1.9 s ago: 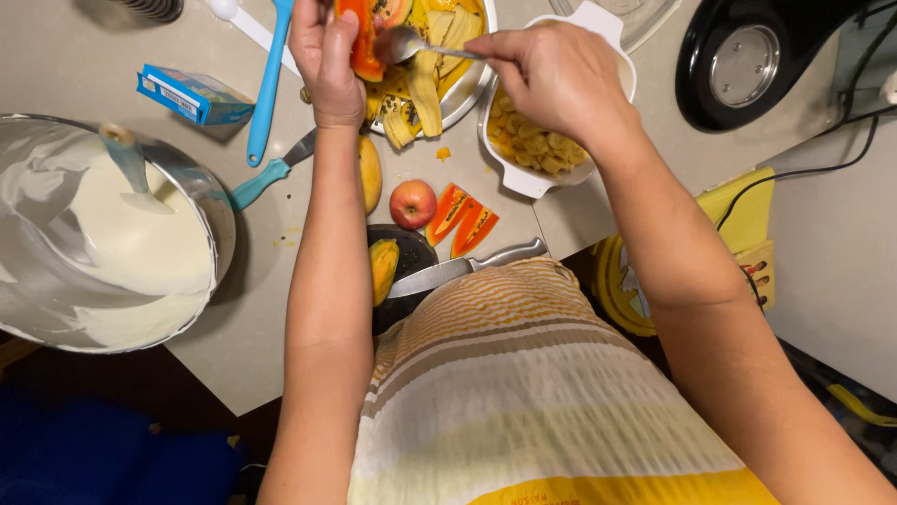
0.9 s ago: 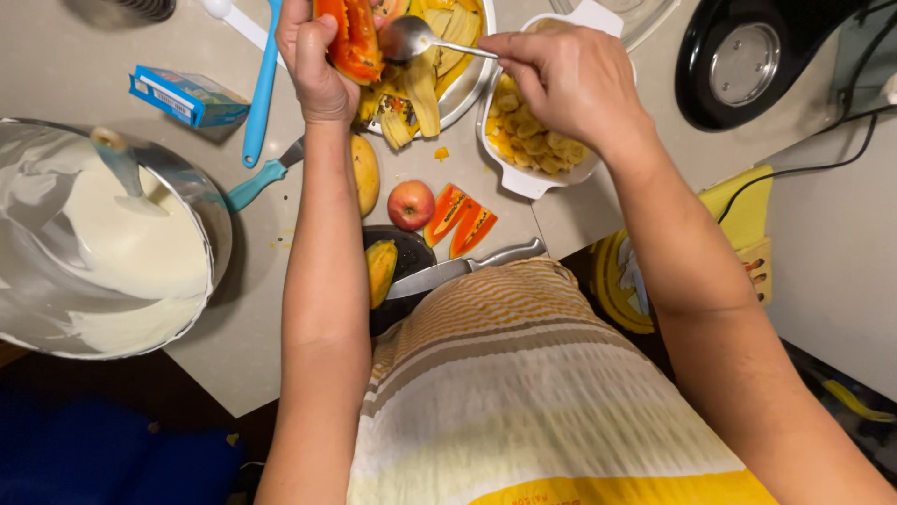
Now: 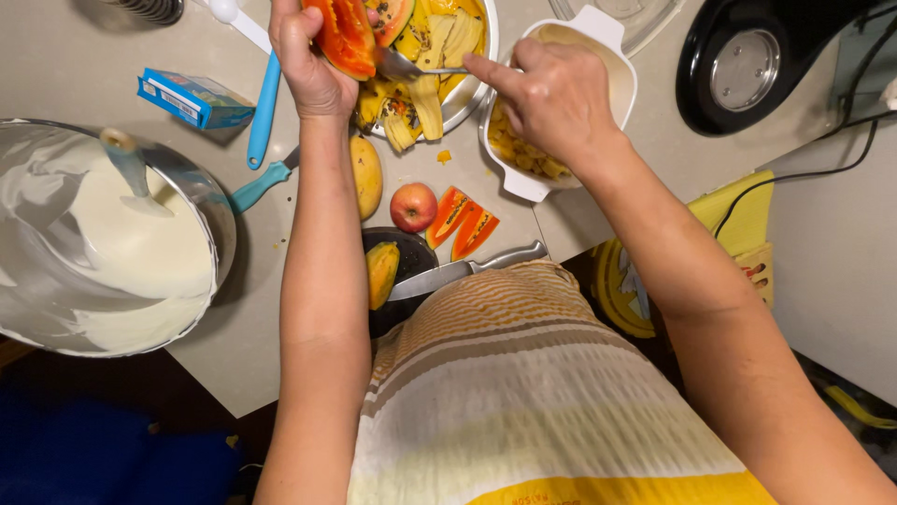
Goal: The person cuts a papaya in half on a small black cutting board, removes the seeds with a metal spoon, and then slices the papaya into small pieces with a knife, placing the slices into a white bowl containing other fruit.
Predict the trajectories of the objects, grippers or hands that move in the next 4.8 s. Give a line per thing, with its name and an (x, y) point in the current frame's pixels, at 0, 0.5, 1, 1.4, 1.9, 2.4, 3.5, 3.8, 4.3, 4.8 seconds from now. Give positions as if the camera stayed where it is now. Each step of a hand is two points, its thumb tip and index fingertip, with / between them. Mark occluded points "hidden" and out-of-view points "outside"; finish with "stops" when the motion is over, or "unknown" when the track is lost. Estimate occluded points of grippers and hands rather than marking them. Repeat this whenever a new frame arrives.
metal spoon: (428, 72) (427, 87) (452, 79) (427, 26) (394, 21) (417, 14) (405, 17) (455, 13) (362, 55) (433, 78)
wide long papaya wedge: (343, 34) (325, 35) (323, 33) (351, 34) (339, 39) (334, 36) (363, 45) (338, 42) (354, 21) (330, 26)
left hand: (311, 14)/outside (279, 20)/outside (270, 22)/outside (305, 20)/outside (301, 18)/outside (293, 19)/outside (339, 33)/outside (293, 35)/outside (228, 48)/outside (316, 18)/outside
right hand: (512, 80)/(471, 61) (479, 110)/(465, 89) (499, 113)/(487, 97) (419, 80)/(420, 55) (428, 80)/(440, 49) (455, 55)/(460, 40) (396, 45)/(406, 42) (434, 47)/(441, 23) (422, 87)/(413, 56) (500, 90)/(495, 77)

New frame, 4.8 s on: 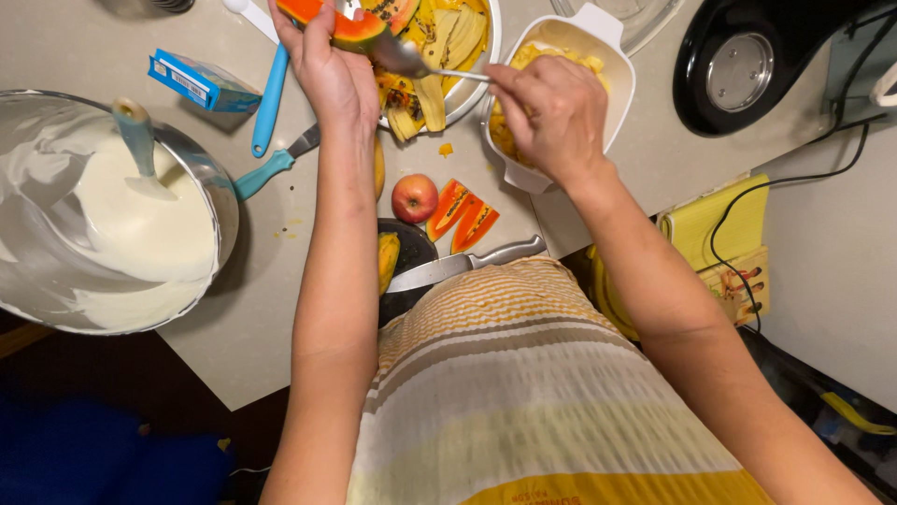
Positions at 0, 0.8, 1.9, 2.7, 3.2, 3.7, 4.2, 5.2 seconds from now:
metal spoon: (437, 72) (468, 94) (493, 41) (457, 17) (429, 10) (410, 8) (434, 50) (414, 30)
wide long papaya wedge: (336, 21) (306, 215) hidden hidden hidden hidden hidden hidden
narrow long papaya wedge: (401, 14) hidden (398, 22) (377, 20) (354, 16) (370, 21) (360, 7) outside
left hand: (323, 13)/outside (310, 207)/(278, 162) (415, 17)/outside outside outside outside outside outside
right hand: (503, 86)/(499, 72) (499, 112)/(505, 105) (526, 88)/(508, 87) (497, 80)/(481, 79) (478, 67)/(467, 44) (479, 51)/(443, 10) (499, 91)/(466, 56) (480, 77)/(451, 37)

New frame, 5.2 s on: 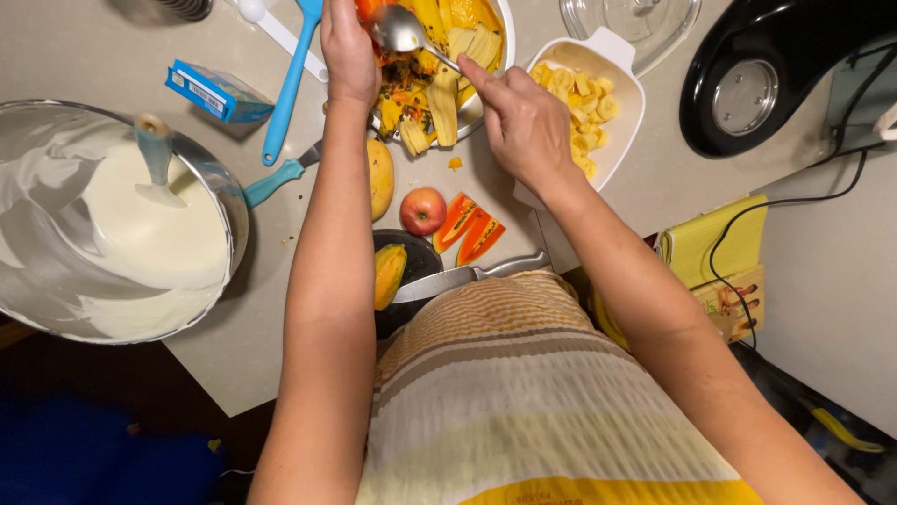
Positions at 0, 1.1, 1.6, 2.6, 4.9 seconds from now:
metal spoon: (428, 48) (431, 67) (440, 73) (417, 39) (448, 50)
right hand: (490, 94)/(464, 55) (505, 101)/(468, 65) (510, 108)/(476, 69) (490, 86)/(458, 49) (508, 85)/(501, 64)

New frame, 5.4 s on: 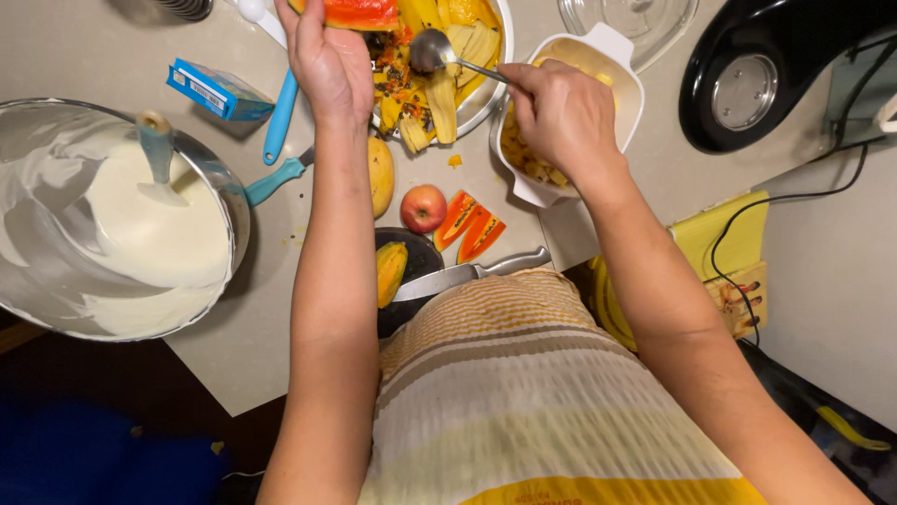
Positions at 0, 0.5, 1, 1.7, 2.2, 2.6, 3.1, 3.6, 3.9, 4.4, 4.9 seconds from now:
metal spoon: (461, 62) (506, 62) (424, 172) (373, 245) (439, 218) (445, 251) (479, 196) (474, 175) (491, 164) (500, 167) (493, 132)
wide long papaya wedge: hidden (327, 304) (327, 304) (332, 276) (323, 258) (300, 272) (320, 250) stops
narrow long papaya wedge: (353, 13) (321, 177) (330, 314) (346, 289) stops
short pointed papaya wedge: (481, 236) (481, 236) (481, 236) (481, 236) (481, 236) (481, 236) (481, 236) (481, 236) (488, 225) (477, 227) (448, 183)
short green-skinned papaya wedge: (455, 219) (455, 219) (455, 219) (455, 219) (455, 219) (455, 219) (455, 219) (455, 219) (455, 219) (474, 201) (473, 181)
left hand: (321, 1)/outside (289, 158)/(262, 108) (316, 301)/(290, 268) (344, 310)/(298, 268) (314, 277)/(307, 260) (293, 298)/(302, 263) (314, 272)/(300, 247) (479, 256)/(469, 241) (480, 243)/(465, 224) (480, 241)/(464, 215) (422, 184)/(455, 158)
right hand: (522, 91)/(513, 73) (530, 86)/(524, 71) (460, 194)/(451, 181) (421, 272)/(411, 262) (478, 243)/(471, 241) (485, 267)/(483, 261) (497, 241)/(501, 230) (498, 210)/(500, 202) (503, 203)/(499, 201) (509, 215)/(501, 208) (541, 165)/(532, 148)

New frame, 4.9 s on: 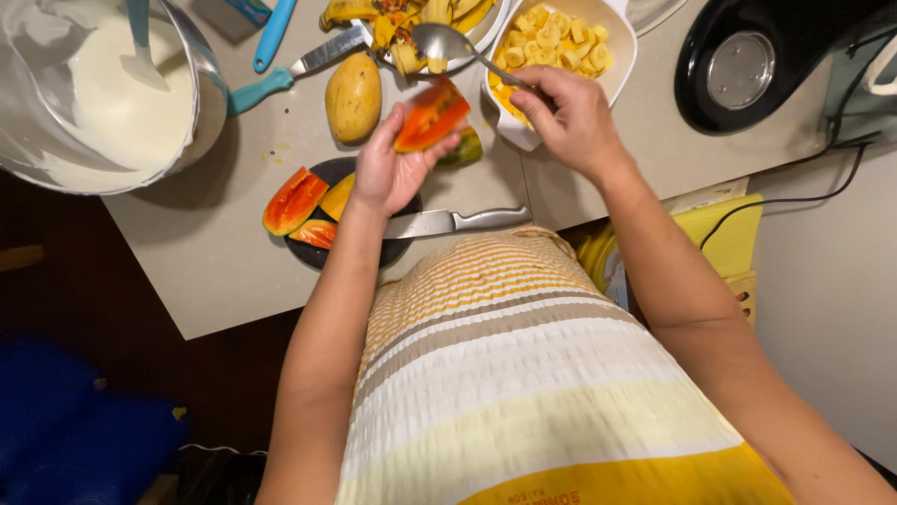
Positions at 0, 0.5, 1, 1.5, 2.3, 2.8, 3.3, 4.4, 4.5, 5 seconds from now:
metal spoon: (476, 56) (468, 16) outside outside outside outside outside hidden hidden (448, 91)
short pointed papaya wedge: (430, 116) outside outside outside outside (424, 7) (413, 3) (304, 148) (282, 193) (299, 227)
left hand: (405, 111)/(440, 93) (365, 5)/outside outside outside outside outside outside (329, 147)/(295, 90) (296, 192)/(266, 146) (302, 230)/(267, 196)
right hand: (520, 94)/(514, 80) (531, 14)/(515, 2) outside outside outside outside outside outside outside/(580, 13) (468, 104)/(465, 100)

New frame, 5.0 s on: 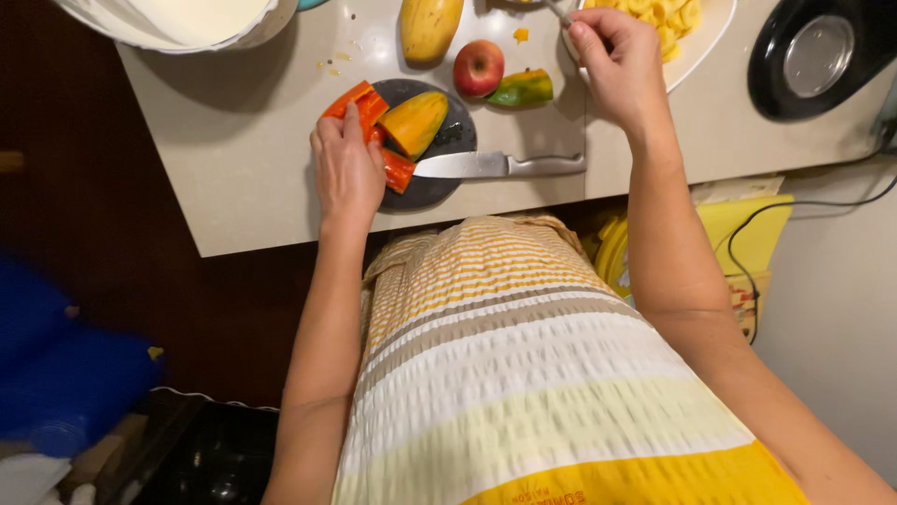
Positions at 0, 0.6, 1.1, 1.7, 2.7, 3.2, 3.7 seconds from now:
metal spoon: (556, 11) (604, 25) outside outside outside outside outside
short green-skinned papaya wedge: (521, 90) (538, 70) (527, 39) outside outside outside outside
left hand: (373, 144)/(347, 101) (532, 83)/(542, 61) (523, 14)/outside outside outside outside outside
right hand: (576, 27)/(570, 25) (612, 74)/(598, 69) (645, 35)/(628, 30) outside outside outside outside

